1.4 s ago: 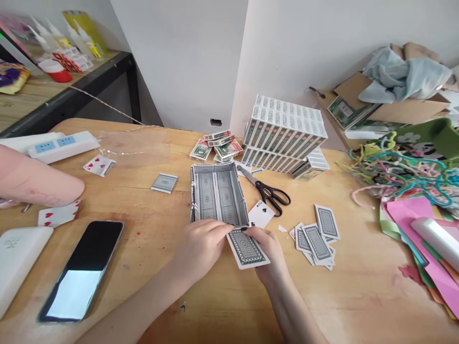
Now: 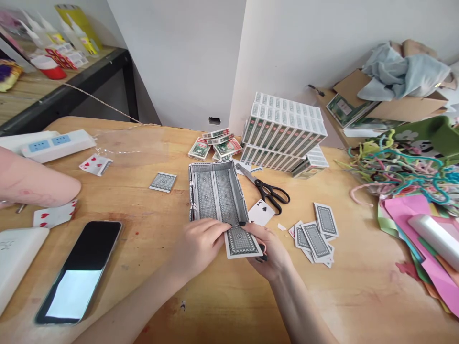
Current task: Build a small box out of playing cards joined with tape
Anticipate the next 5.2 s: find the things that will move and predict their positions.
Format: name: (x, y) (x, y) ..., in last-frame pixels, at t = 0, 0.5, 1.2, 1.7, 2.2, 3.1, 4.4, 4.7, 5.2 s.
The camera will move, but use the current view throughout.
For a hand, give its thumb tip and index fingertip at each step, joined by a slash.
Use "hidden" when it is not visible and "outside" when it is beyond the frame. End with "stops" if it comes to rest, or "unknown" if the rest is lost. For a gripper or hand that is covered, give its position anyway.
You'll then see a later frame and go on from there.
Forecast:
playing card with patterned back: (242, 242) (242, 250) (250, 242) (247, 243) (245, 246) (242, 252) (242, 249) (250, 244) (249, 244)
right hand: (243, 224)/(256, 240) (240, 234)/(237, 252) (245, 231)/(252, 249) (244, 230)/(252, 245) (241, 231)/(246, 247) (238, 236)/(243, 256) (237, 234)/(243, 247) (245, 235)/(260, 253) (245, 235)/(260, 252)

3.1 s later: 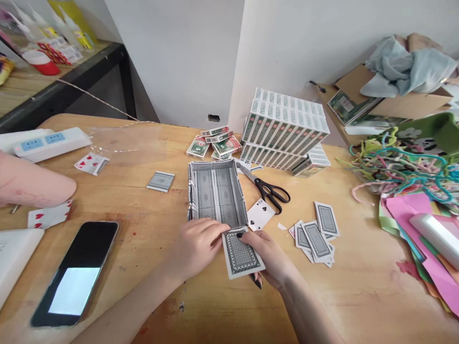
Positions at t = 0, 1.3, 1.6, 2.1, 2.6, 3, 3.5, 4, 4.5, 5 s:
playing card with patterned back: (242, 253) (241, 250) (250, 245) (249, 245) (248, 247) (244, 248) stops
right hand: (237, 236)/(243, 257) (236, 235)/(242, 248) (245, 236)/(260, 254) (245, 236)/(260, 253) (242, 231)/(251, 248) (240, 233)/(247, 249) (239, 233)/(247, 250) (240, 232)/(249, 247) stops

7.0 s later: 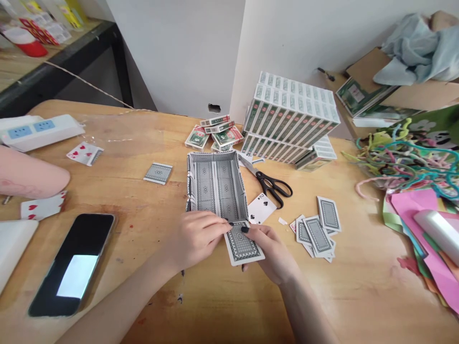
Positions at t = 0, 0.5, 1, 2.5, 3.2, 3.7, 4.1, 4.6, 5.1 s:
playing card with patterned back: (242, 244) (242, 243) hidden (245, 234) (238, 243) stops
left hand: (224, 228)/(232, 230) (226, 227)/(231, 230) (222, 225)/(231, 221) (225, 228)/(230, 227) (221, 229)/(227, 233) (229, 230)/(232, 222) stops

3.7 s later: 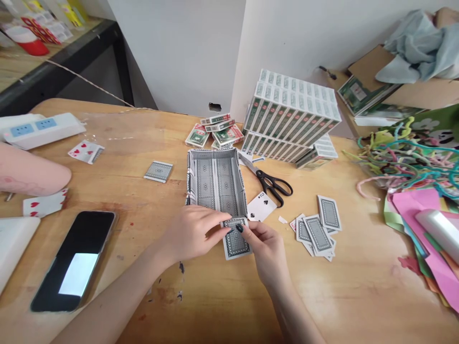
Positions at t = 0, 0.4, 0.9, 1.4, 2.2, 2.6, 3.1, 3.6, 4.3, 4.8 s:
playing card with patterned back: (236, 239) (235, 240) (238, 242) (237, 240) (233, 232) (233, 233) (234, 229) (234, 228) (227, 230) (228, 230)
left hand: (229, 228)/(231, 220) (230, 228)/(232, 224) (232, 228)/(233, 224) (232, 228)/(231, 221) (230, 223)/(233, 221) (230, 221)/(234, 225) (221, 217)/(223, 228) (224, 213)/(224, 228) (221, 216)/(222, 226) (226, 219)/(228, 226)
right hand: (240, 226)/(236, 228) (240, 225)/(239, 234) (240, 221)/(245, 233) (240, 221)/(243, 233) (241, 218)/(237, 225) (243, 217)/(243, 227) (249, 220)/(242, 226) (248, 221)/(239, 223) (234, 221)/(228, 223) (238, 222)/(233, 226)

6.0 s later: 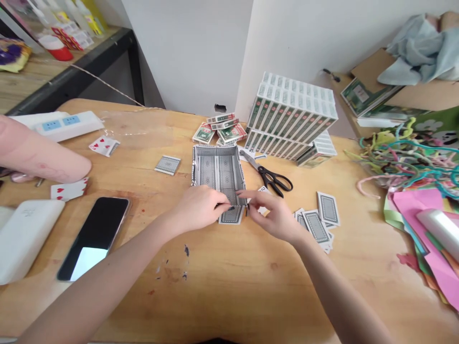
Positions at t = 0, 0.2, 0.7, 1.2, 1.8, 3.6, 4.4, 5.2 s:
open box made of playing cards: (218, 177) (218, 166) (228, 147) (225, 151) (226, 151) (219, 143) (215, 144) (225, 140)
playing card with patterned back: (231, 215) (240, 194) (212, 127) (220, 140) (220, 140) hidden (192, 129) (193, 126)
left hand: (229, 206)/(231, 212) (228, 182)/(230, 192) (203, 131)/(210, 132) (205, 131)/(211, 134) (237, 161)/(221, 133) unknown
right hand: (254, 209)/(241, 198) (283, 188)/(278, 179) (237, 173)/(238, 166) (224, 178)/(227, 179) (226, 175)/(233, 180) (243, 171)/(241, 170) (244, 178)/(236, 173) (235, 179)/(249, 177)

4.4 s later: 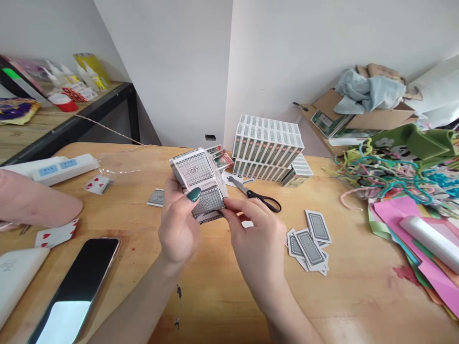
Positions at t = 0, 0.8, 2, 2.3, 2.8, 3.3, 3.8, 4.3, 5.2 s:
open box made of playing cards: (200, 183) (208, 180) (233, 201) (216, 199) (224, 195) (218, 175) (225, 195) (210, 162) (193, 148)
playing card with patterned back: (179, 177) (180, 175) (201, 184) (209, 189) (225, 190) (227, 194) (228, 190) (218, 196) (209, 212)
left hand: (199, 189)/(195, 164) (206, 192)/(198, 168) (230, 212)/(222, 172) (223, 216)/(211, 172) (229, 218)/(214, 174) (235, 212)/(217, 188) (222, 188)/(225, 185) (219, 196)/(218, 183) (207, 204)/(204, 194)
right hand: (229, 208)/(221, 205) (220, 212)/(233, 208) (259, 186)/(250, 187) (251, 185)/(252, 178) (246, 194)/(244, 193) (249, 193)/(257, 187) (244, 190)/(250, 189) (245, 196)/(241, 194) (241, 211)/(242, 203)

